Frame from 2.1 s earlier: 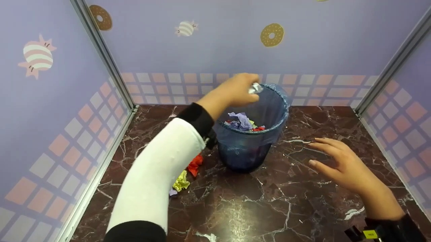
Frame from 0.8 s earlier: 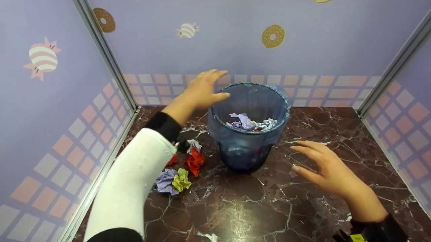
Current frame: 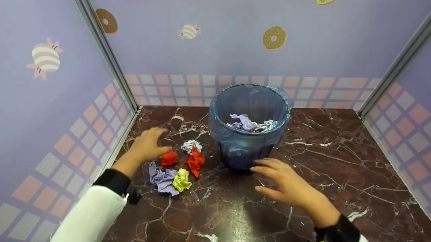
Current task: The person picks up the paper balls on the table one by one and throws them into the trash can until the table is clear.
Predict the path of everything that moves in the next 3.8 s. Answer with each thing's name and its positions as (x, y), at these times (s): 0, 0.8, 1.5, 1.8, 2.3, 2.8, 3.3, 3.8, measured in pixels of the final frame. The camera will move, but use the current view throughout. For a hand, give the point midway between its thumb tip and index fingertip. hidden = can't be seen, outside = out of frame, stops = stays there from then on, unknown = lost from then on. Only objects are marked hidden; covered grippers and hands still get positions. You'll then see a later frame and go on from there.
purple paper ball: (156, 174) (155, 170) (154, 170) (153, 171) (153, 168) (149, 157) (161, 117) (206, 84)
left hand: (168, 136) (161, 162) (156, 166) (153, 170) (153, 166) (148, 157) (160, 118) (200, 89)
right hand: (251, 176) (250, 182) (251, 183) (251, 184) (251, 182) (254, 176) (270, 167) (299, 153)

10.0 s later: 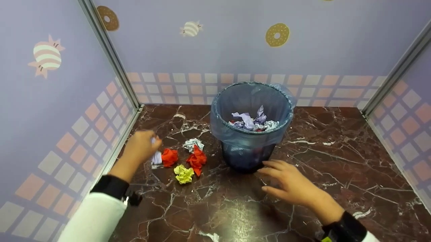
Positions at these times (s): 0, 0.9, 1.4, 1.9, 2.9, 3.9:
purple paper ball: (156, 153) (212, 92) (263, 100) (261, 108) stops
left hand: (156, 141) (213, 77) (264, 84) (286, 82) (219, 76) (173, 144)
right hand: (258, 177) (298, 166) (300, 169) (302, 172) (280, 161) (227, 188)

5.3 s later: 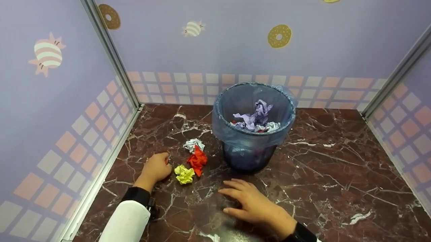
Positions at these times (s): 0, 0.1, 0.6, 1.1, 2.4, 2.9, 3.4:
small red paper ball: (167, 160) (166, 160) (161, 157) (167, 120) (275, 106) (265, 125) hidden
left hand: (164, 162) (163, 162) (160, 158) (166, 122) (269, 108) (281, 103) (270, 88)
right hand: (219, 197) (219, 197) (230, 191) (268, 167) (348, 150) (343, 151) (331, 149)

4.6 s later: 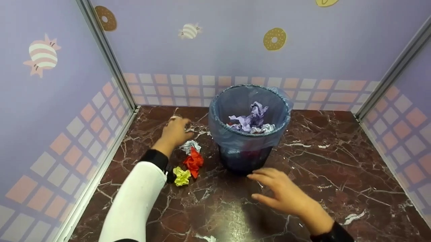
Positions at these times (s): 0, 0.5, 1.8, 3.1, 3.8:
pale blue-white paper ball: (191, 147) (193, 146) (193, 147) (183, 114) (237, 85)
left hand: (190, 125) (191, 142) (192, 143) (183, 113) (231, 85)
right hand: (248, 183) (249, 189) (248, 193) (300, 159) (354, 152)

